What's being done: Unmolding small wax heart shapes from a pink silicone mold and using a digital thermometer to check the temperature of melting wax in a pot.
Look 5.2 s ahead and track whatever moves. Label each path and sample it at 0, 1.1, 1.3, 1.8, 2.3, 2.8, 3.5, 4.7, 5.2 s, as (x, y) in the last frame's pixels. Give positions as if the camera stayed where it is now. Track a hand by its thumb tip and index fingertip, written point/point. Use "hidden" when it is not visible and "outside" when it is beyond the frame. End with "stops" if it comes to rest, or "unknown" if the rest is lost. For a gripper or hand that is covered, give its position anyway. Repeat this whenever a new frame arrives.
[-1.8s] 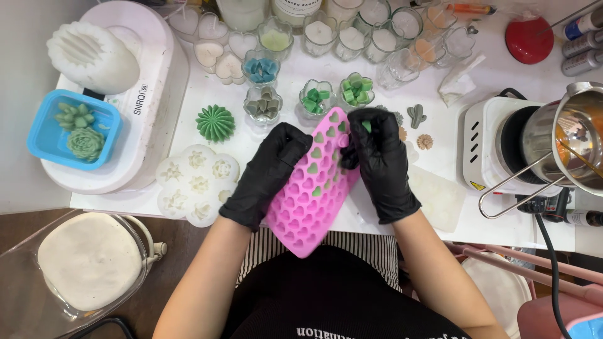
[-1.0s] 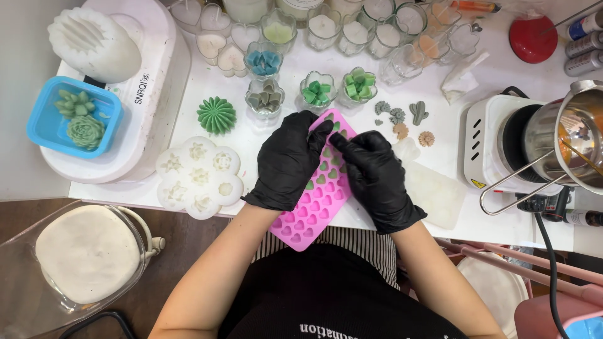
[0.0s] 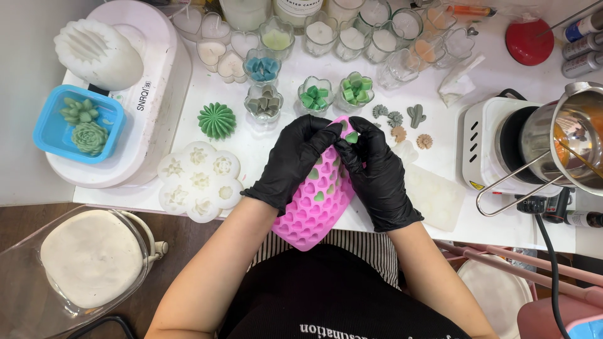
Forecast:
pink silicone heart mold: (316, 190) (324, 191) (320, 195) (320, 193) (326, 184) (328, 187) (330, 186) (327, 195) (327, 195)
small green wax heart: (318, 197) (317, 195) (317, 198) (332, 191) (330, 192) (331, 194) (332, 197) (323, 198) (323, 198)
left hand: (333, 133)/(335, 130) (330, 138)/(324, 140) (330, 139)/(325, 137) (331, 168)/(311, 161) (331, 163)/(322, 158) (336, 165)/(337, 157) (329, 166)/(323, 164) (336, 131)/(338, 87) (311, 133)/(300, 134)
right hand: (339, 149)/(355, 120) (382, 97)/(370, 85) (361, 151)/(354, 138) (353, 158)/(349, 139) (338, 188)/(356, 149) (338, 190)/(356, 151) (351, 127)/(352, 107) (327, 66)/(343, 63) (341, 91)/(351, 82)

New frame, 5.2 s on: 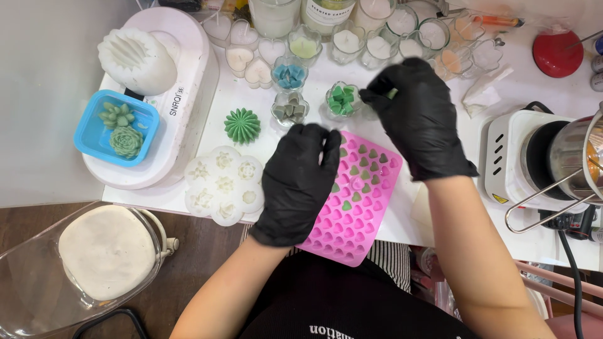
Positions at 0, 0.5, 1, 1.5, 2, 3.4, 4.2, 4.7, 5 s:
pink silicone heart mold: (351, 200) (353, 195) (352, 193) (360, 185) (368, 187) (358, 187) (361, 185) (364, 197) (366, 200)
small green wax heart: (347, 205) (349, 201) (352, 200) (357, 194) (376, 196) hidden hidden hidden hidden
left hand: (335, 139)/(325, 140) (343, 160)/(327, 158) (342, 175)/(326, 162) (339, 186)/(333, 174) (358, 199)/(355, 176) (345, 184)/(338, 178) (343, 173)/(336, 168) (355, 181)/(350, 163) (355, 186)/(354, 169)
right hand: (366, 98)/(377, 89) (373, 186)/(369, 173) (374, 188)/(360, 179) (366, 197)/(371, 177) (357, 211)/(374, 177) (374, 142)/(381, 118) (361, 188)/(366, 176) (361, 182)/(367, 154) (374, 175)/(373, 154)

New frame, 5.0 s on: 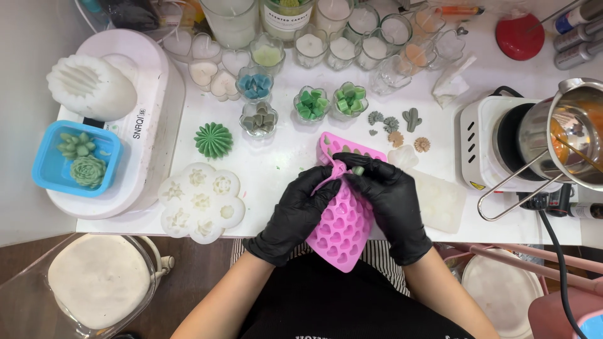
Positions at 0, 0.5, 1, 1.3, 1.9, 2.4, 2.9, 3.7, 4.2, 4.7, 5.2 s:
pink silicone heart mold: (343, 204) (341, 195) (346, 191) (342, 187) (343, 200) (342, 205) (343, 207) (344, 196) stops
clear flower-shaped glass cup: (389, 76) (399, 72) (391, 87) (382, 90) stops
small green wax heart: (357, 170) (415, 72) (387, 90) (387, 90) (387, 90) (387, 90) (387, 90) hidden hidden hidden hidden
left hand: (335, 190)/(332, 173) (324, 193)/(314, 176) (332, 175)/(322, 165) (329, 173)/(323, 168) (342, 183)/(339, 166) (340, 184)/(340, 166) (342, 181)/(341, 162) (332, 178)/(327, 169) (329, 166)/(320, 148) (331, 159)/(316, 151) (331, 156)/(322, 142)
right hand: (351, 178)/(348, 156) (422, 71)/(417, 56) (402, 114)/(396, 100) (388, 140)/(389, 116) (354, 180)/(356, 147) (348, 185)/(358, 149) (354, 180)/(357, 161) (396, 109)/(395, 100) (354, 97)/(355, 73) (397, 76)/(393, 70) (420, 138)/(415, 121)

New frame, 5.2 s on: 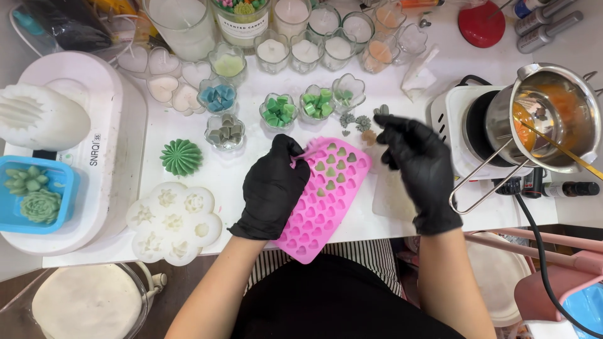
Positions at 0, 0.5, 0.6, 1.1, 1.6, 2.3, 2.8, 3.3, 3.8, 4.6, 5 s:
pink silicone heart mold: (322, 199) (310, 199) (311, 202) (319, 205) (314, 198) (307, 202) (307, 204) (311, 204) (318, 205) (317, 204) (322, 204)
small green wax heart: hidden hidden hidden hidden hidden hidden hidden (318, 151) (329, 154) (327, 152) (362, 130)
left hand: (304, 163)/(294, 149) (302, 160)/(299, 159) (304, 163)/(303, 157) (319, 173)/(317, 161) (298, 165)/(293, 164) (295, 161)/(291, 158) (296, 161)/(287, 159) (305, 156)/(292, 143) (317, 162)/(317, 142) (311, 155)/(310, 150) (321, 154)/(318, 151)
right hand: (391, 135)/(384, 118) (330, 167)/(330, 142) (320, 167)/(323, 138) (338, 157)/(333, 138) (343, 150)/(336, 134) (321, 180)/(304, 157) (316, 182)/(300, 157) (316, 166)/(322, 131) (324, 167)/(333, 131) (326, 166)/(332, 133) (372, 133)/(346, 126)

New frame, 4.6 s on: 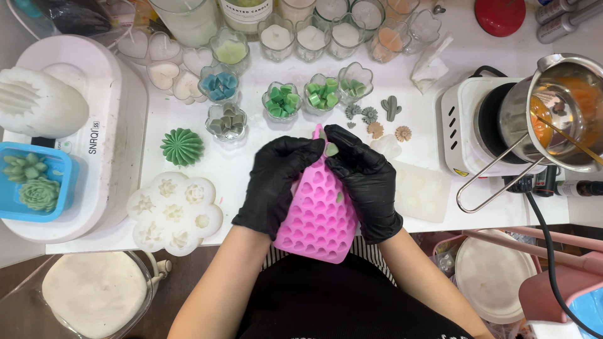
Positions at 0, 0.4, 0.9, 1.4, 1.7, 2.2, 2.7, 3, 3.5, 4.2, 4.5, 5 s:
pink silicone heart mold: (318, 202) (324, 203) (322, 200) (325, 202) (329, 200) (335, 207) (335, 213) (326, 209) (320, 197) (313, 206) (307, 204) (315, 207)
glass cup of light green wax hearts: (320, 94) (320, 94) (320, 94) (320, 94) (320, 94) (320, 94) (320, 94) (320, 94) (311, 84) (304, 89) stops
small green wax heart: (331, 149) (367, 128) hidden hidden hidden hidden hidden hidden hidden hidden hidden hidden
small green wax heart: hidden hidden hidden hidden hidden (344, 154) (341, 143) (328, 139) hidden hidden hidden hidden
left hand: (314, 152)/(313, 146) (323, 151)/(321, 148) (313, 158)/(309, 147) (324, 161)/(314, 152) (329, 165)/(321, 157) (326, 168)/(325, 157) (321, 160)/(319, 151) (307, 158)/(306, 149) (296, 151)/(289, 151) (280, 160)/(277, 143) (281, 155)/(274, 137) (286, 159)/(274, 143)
right hand: (329, 163)/(336, 130) (377, 131)/(351, 123) (383, 83)/(371, 69) (340, 165)/(342, 127) (340, 168)/(336, 129) (339, 169)/(337, 130) (333, 153)/(326, 133) (326, 147)/(321, 128) (349, 106)/(348, 73) (306, 169)/(287, 151) (304, 168)/(295, 146) (307, 114)/(299, 91)

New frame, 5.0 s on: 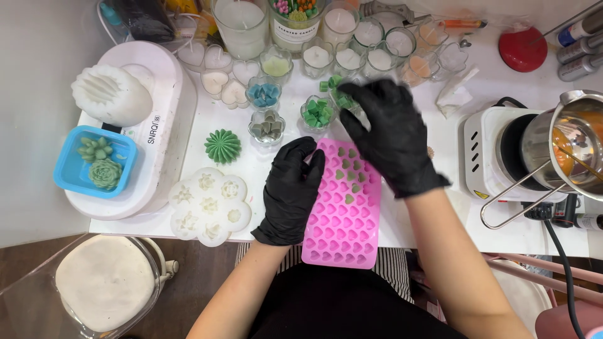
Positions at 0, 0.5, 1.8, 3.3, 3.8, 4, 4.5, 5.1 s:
glass cup of light green wax hearts: (345, 96) (351, 103) hidden hidden (346, 117) stops
left hand: (321, 157)/(313, 142) (313, 103)/(316, 85) (323, 185)/(322, 168) (309, 177)/(313, 163) (327, 178)/(304, 167) (339, 174)/(318, 171) (348, 175)/(341, 174) (345, 175)/(338, 179)
right hand: (345, 118)/(341, 97) (346, 128)/(356, 107) (323, 93)/(320, 79) (329, 82)/(337, 78) (353, 112)/(353, 91) (367, 160)/(367, 140) (354, 189)/(366, 155) (372, 181)/(373, 157)

